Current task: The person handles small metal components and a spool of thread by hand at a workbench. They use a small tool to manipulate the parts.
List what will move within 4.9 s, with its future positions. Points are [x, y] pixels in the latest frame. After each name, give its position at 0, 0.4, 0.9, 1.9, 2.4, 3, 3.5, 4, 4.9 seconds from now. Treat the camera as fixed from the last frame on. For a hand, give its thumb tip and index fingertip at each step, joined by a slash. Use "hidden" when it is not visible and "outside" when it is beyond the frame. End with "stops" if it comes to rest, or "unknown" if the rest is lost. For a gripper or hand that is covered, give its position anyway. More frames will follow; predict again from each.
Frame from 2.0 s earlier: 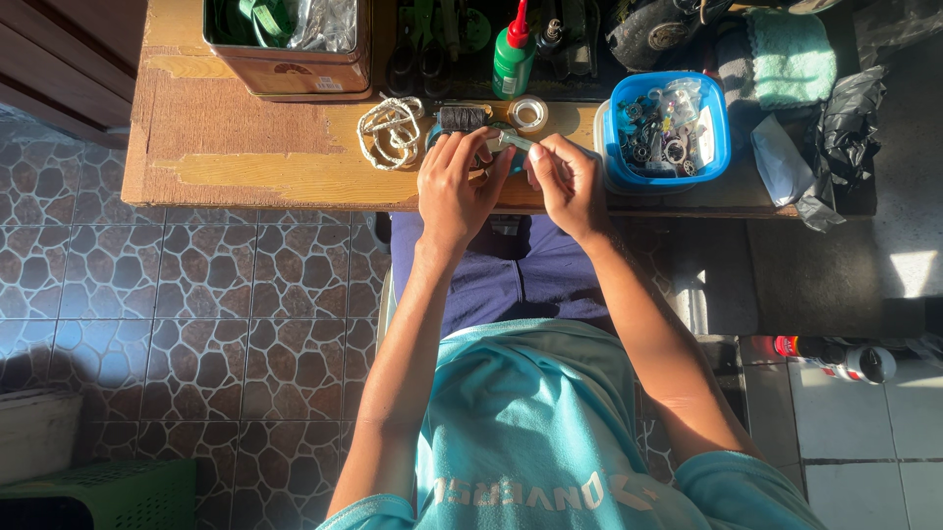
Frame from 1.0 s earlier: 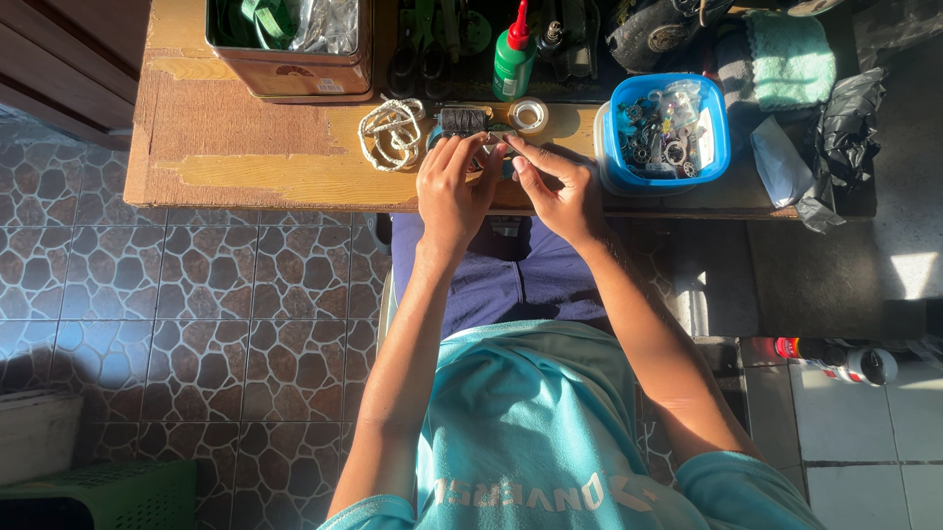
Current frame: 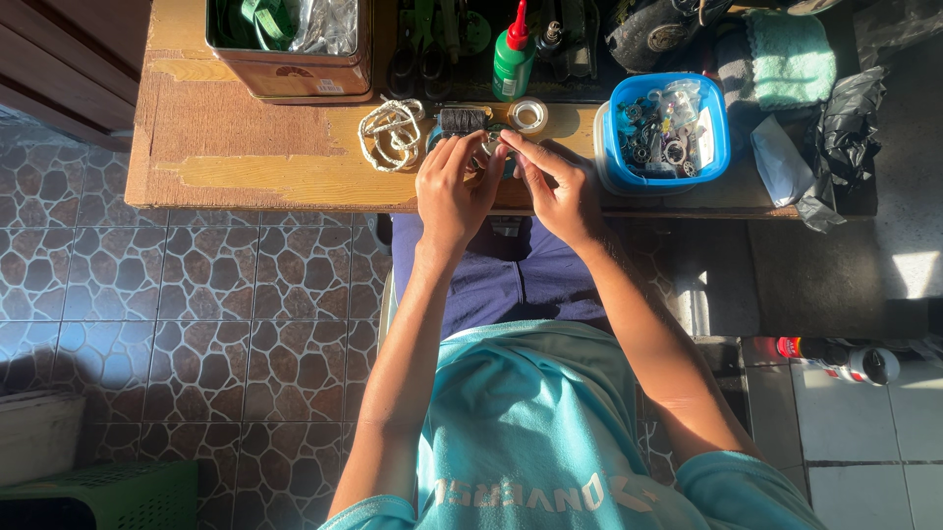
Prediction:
left hand: [504, 148]/[486, 136] [502, 154]/[494, 129] [500, 150]/[491, 132] [496, 151]/[492, 137] [490, 149]/[490, 131] [492, 148]/[483, 113] [485, 146]/[483, 124] [487, 143]/[486, 124] [490, 141]/[481, 131]
right hand: [516, 158]/[505, 129] [520, 160]/[505, 124] [517, 165]/[511, 136] [523, 154]/[535, 122] [517, 157]/[527, 134] [519, 160]/[530, 149] [519, 161]/[528, 150] [526, 150]/[538, 143] [525, 148]/[533, 144]

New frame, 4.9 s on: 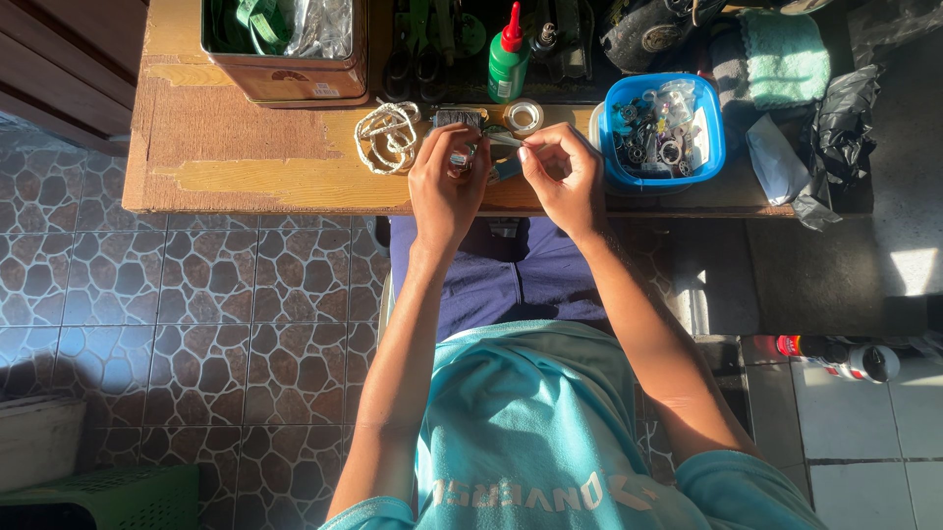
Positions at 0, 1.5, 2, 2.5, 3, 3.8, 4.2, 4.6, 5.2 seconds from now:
left hand: [486, 144]/[477, 134] [488, 148]/[479, 131] [492, 152]/[481, 133] [497, 154]/[484, 138] [502, 159]/[490, 135] [495, 152]/[491, 141] [505, 160]/[497, 156] [502, 157]/[499, 148] [498, 152]/[495, 151]
right hand: [521, 151]/[529, 147] [525, 149]/[525, 155] [524, 150]/[523, 127] stops

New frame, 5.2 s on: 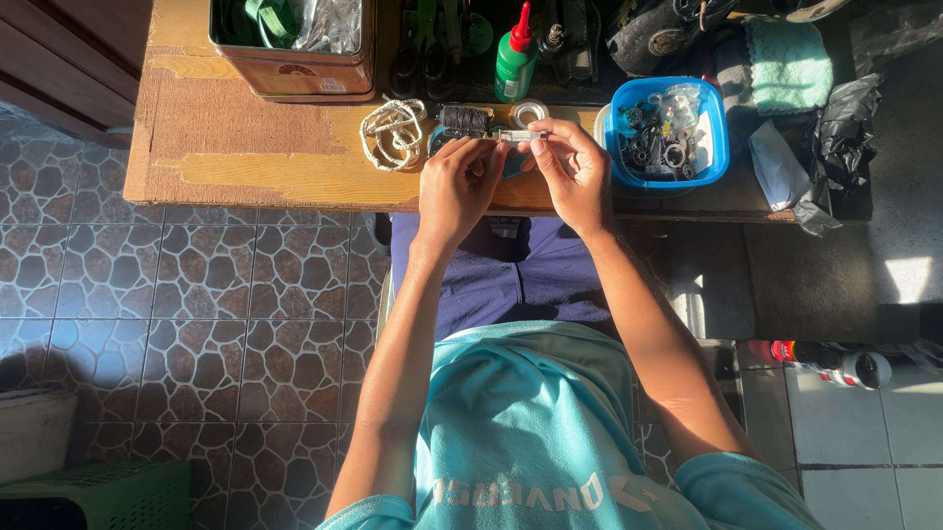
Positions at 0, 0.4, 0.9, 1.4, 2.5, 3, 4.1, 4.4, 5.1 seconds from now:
small silver metal clipper tool: [520, 135] [519, 134] [517, 137] [517, 137] [508, 141] [523, 140] [535, 135] [542, 144] [523, 134]
left hand: [504, 149]/[501, 148] [502, 145]/[497, 140] [500, 146]/[493, 132] [503, 146]/[496, 130] [499, 149]/[488, 131] [517, 145]/[514, 139] [520, 152]/[513, 135] [524, 157]/[524, 138] [515, 141]/[507, 113]
right hand: [533, 144]/[530, 127] [533, 144]/[530, 128] [530, 147]/[531, 131] [533, 144]/[535, 134] [522, 152]/[531, 150] [524, 153]/[526, 151] [550, 139]/[533, 147] [565, 131]/[541, 165] [540, 148]/[535, 153]

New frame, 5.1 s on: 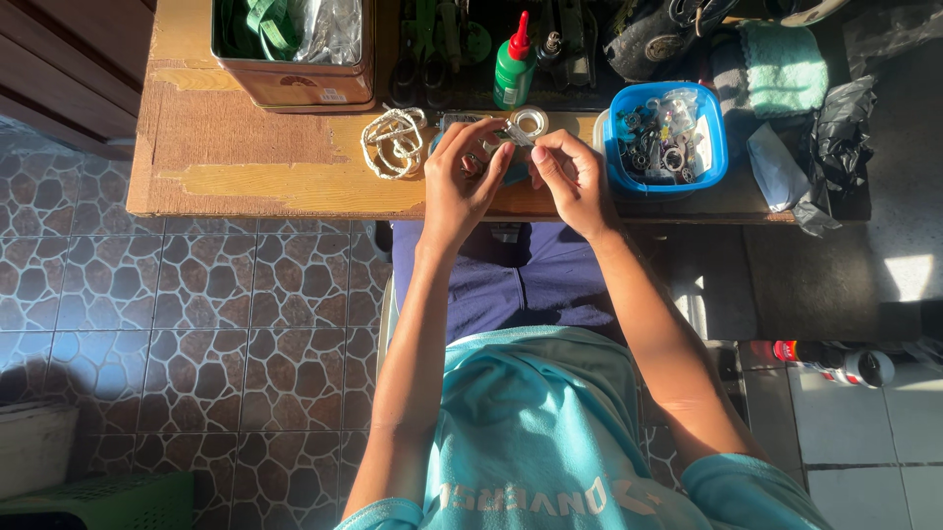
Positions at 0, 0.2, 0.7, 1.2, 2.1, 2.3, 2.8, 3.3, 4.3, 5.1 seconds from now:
left hand: [511, 146]/[503, 118] [510, 146]/[496, 122] [503, 144]/[499, 145] [503, 153]/[502, 154] [503, 153]/[497, 154] [505, 155]/[499, 155] [504, 153]/[499, 142] [496, 153]/[495, 136] [504, 157]/[507, 138] [508, 164]/[509, 148]
right hand: [536, 152]/[531, 157] [529, 155]/[527, 160] [529, 156]/[531, 161] [535, 147]/[544, 124] [533, 150]/[535, 147] [530, 154]/[535, 140] [525, 157]/[517, 147] [523, 160]/[518, 156] [526, 156]/[518, 140] [521, 159]/[519, 149]

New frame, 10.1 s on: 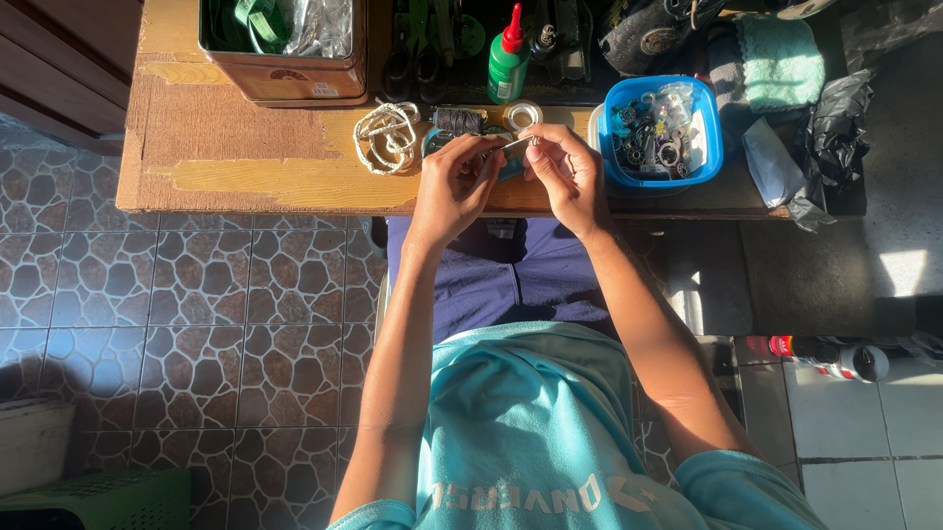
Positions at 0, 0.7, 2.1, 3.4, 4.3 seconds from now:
left hand: [501, 159]/[505, 138] [490, 140]/[480, 131] [491, 147]/[484, 138] [487, 145]/[476, 144] [490, 146]/[477, 147]
right hand: [530, 152]/[523, 134] [512, 172]/[520, 164] [522, 161]/[528, 153] [526, 159]/[519, 154] [521, 165]/[521, 151]

